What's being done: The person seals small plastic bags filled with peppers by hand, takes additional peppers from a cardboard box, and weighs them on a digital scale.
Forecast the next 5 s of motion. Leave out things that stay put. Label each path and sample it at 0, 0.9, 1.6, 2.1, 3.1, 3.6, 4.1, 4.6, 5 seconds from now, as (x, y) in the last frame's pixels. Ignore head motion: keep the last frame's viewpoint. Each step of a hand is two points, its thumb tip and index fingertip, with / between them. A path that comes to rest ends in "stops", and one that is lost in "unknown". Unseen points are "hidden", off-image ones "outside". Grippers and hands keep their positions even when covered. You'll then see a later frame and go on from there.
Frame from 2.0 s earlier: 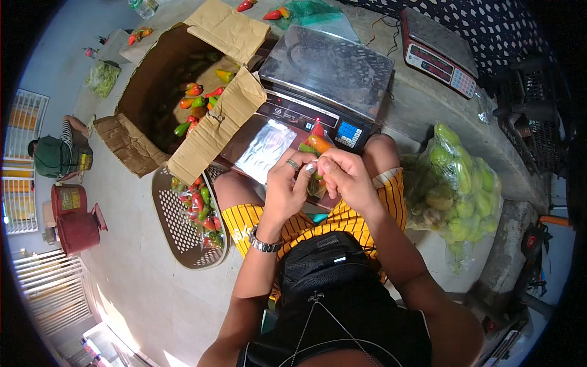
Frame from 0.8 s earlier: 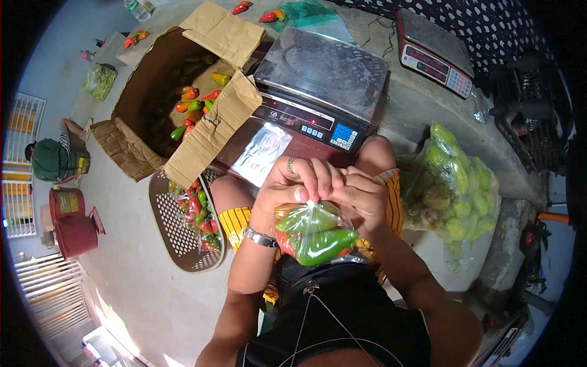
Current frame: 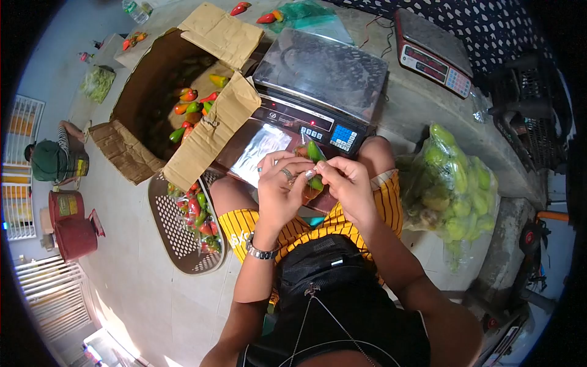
small plastic bag of peppers: (312, 170) (313, 182) (311, 206) (316, 201) (315, 167) (314, 164) (315, 164) stops
left hand: (307, 174)/(310, 167) (306, 175)/(306, 168) (309, 184)/(310, 180) (310, 175)/(311, 171) (304, 180)/(305, 175) (306, 180)/(307, 179) (303, 180)/(307, 179) (309, 186)/(311, 182) (310, 184)/(309, 184)
right hand: (318, 168)/(316, 173) (318, 175)/(317, 167) (321, 182)/(315, 176) (318, 174)/(319, 166) (313, 181)/(314, 172) (313, 180)/(317, 176) (311, 184)/(314, 182) (310, 181)/(319, 182) (308, 179)/(322, 180)

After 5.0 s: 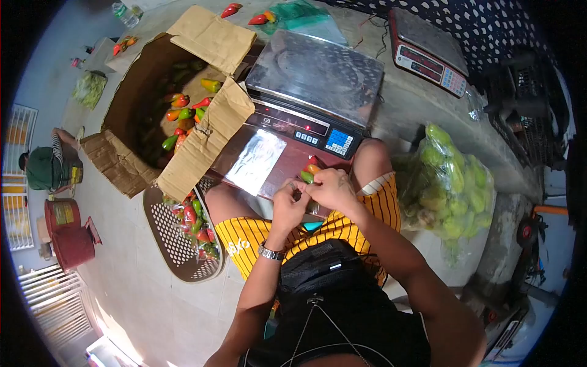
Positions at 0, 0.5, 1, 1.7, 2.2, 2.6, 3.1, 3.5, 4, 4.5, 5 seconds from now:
small plastic bag of peppers: (311, 176) (313, 183) (309, 197) (299, 213) (183, 243) (200, 261) stops
empty clear plastic bag: hidden hidden hidden hidden (248, 167) (241, 164) (248, 168) (250, 167) (255, 164) (266, 171) (279, 175)
left hand: (307, 191)/(306, 190) (314, 196)/(313, 184) (314, 196)/(312, 188) (283, 202)/(282, 199) (172, 243)/(175, 251) (211, 199)/(207, 197) (239, 161)/(235, 165) (250, 164)/(243, 165) (239, 153)/(233, 169) (247, 173)/(226, 169) (237, 158)/(240, 159)
right hand: (305, 186)/(319, 187) (311, 183)/(317, 187) (316, 189)/(325, 188) (274, 187)/(288, 190) (245, 160)/(243, 156) (247, 162)/(250, 159) (250, 159)/(257, 157) (258, 153)/(258, 161) (268, 156)/(269, 158) (282, 161)/(285, 164) (290, 159)/(292, 169)

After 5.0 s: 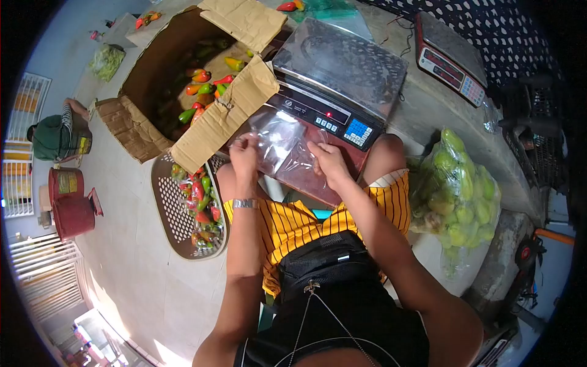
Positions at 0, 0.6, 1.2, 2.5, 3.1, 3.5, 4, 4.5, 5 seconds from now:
empty clear plastic bag: (295, 158) (314, 167) (341, 168) (322, 187) (328, 194) (324, 195) stops
left hand: (255, 136)/(258, 138) (294, 154)/(287, 141) (273, 139)/(270, 132) (318, 190)/(310, 168) (325, 182)/(316, 181) (321, 178)/(322, 182) (315, 180)/(311, 186) (314, 179)/(312, 186) (318, 181)/(315, 184)
right hand: (308, 143)/(309, 154) (327, 168)/(330, 171) (391, 165)/(392, 171) (354, 174)/(354, 172) (338, 174)/(350, 172) (336, 172)/(347, 170) (335, 173)/(347, 171) (335, 171)/(345, 169) (335, 169)/(342, 167)

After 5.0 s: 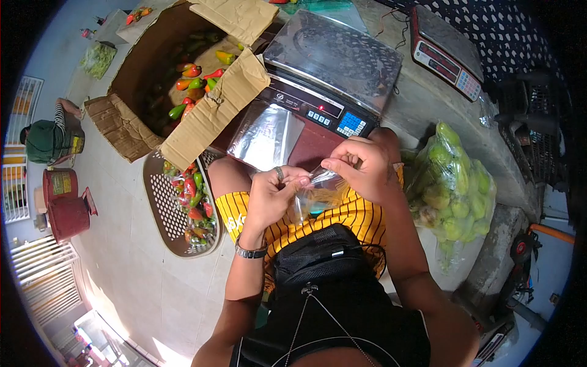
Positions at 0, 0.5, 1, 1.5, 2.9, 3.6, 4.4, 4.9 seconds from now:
empty clear plastic bag: (316, 194) (321, 196) (319, 191) (306, 190) (306, 166) (307, 156) (311, 166) (312, 172)
left hand: (310, 177)/(307, 180) (315, 188)/(316, 179) (313, 184)/(310, 183) (303, 166)/(299, 174) (308, 166)/(292, 174) (303, 168)/(292, 171) (305, 173)/(299, 181) (322, 184)/(306, 177)
right hand: (328, 164)/(335, 163) (323, 169)/(330, 167) (322, 153)/(331, 150) (302, 183)/(306, 177) (308, 167)/(314, 159) (322, 151)/(325, 149) (324, 158)/(325, 148) (330, 159)/(335, 151)

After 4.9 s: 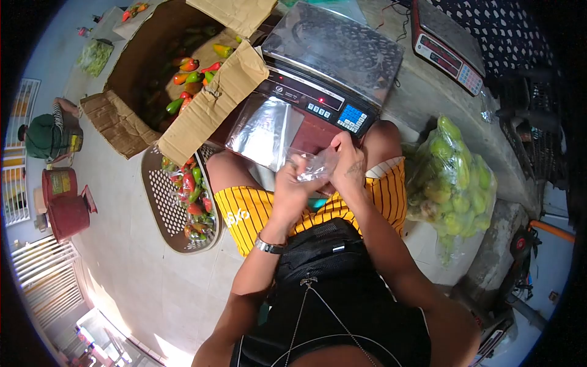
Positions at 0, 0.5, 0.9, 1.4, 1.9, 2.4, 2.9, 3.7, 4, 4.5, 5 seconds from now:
empty clear plastic bag: (313, 165) (307, 158) (312, 158) (304, 144) (310, 141) (306, 135) (291, 133) (254, 151) (252, 147) (251, 147) (258, 145)
orange-red pepper: hidden hidden hidden hidden hidden hidden hidden hidden hidden (199, 80) (327, 24)
long light green pepper: hidden hidden hidden hidden hidden hidden hidden hidden hidden (217, 86) (251, 69)
left hand: (323, 178)/(306, 171) (297, 155)/(290, 143) (303, 168)/(294, 159) (296, 157)/(291, 139) (296, 159)/(295, 143) (299, 156)/(295, 142) (277, 149)/(277, 131) (257, 162)/(257, 139) (256, 162)/(259, 138) (253, 160)/(258, 139) (256, 161)/(263, 139)
right hand: (330, 153)/(336, 145) (318, 159)/(332, 153) (329, 151)/(334, 144) (321, 172)/(310, 160) (318, 164)/(327, 124) (308, 160)/(316, 133) (293, 149)/(305, 132) (210, 102)/(209, 81) (214, 106)/(203, 92) (208, 94)/(198, 84) (332, 32)/(321, 14)

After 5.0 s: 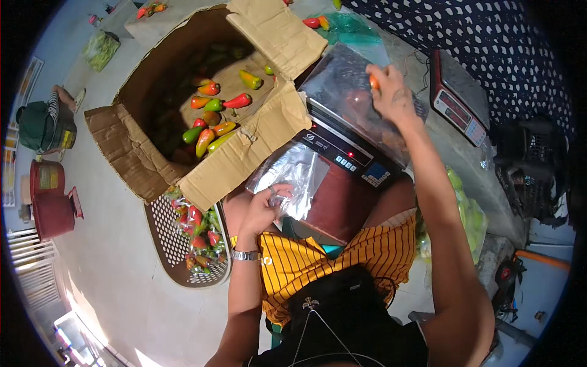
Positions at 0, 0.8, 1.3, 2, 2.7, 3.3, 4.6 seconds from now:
empty clear plastic bag: (284, 194) (282, 194) (282, 195) (281, 193) (280, 197) (282, 205) (285, 197)
orange-red pepper: (373, 81) (355, 84) stops
long light green pepper: (286, 112) (360, 100) (368, 105) stops
yellow-green pepper: (250, 80) (250, 80) (250, 80) (250, 80) (183, 119) hidden (387, 104)
orange-yellow pepper: (204, 142) (204, 142) (204, 142) (204, 142) (204, 142) hidden (397, 106)
right hand: (375, 88)/(369, 68) (350, 100)/(349, 77) (349, 70)/(350, 66) (339, 37)/(343, 26) (196, 130)/(186, 118) (205, 165)/(201, 150) (387, 119)/(396, 91)

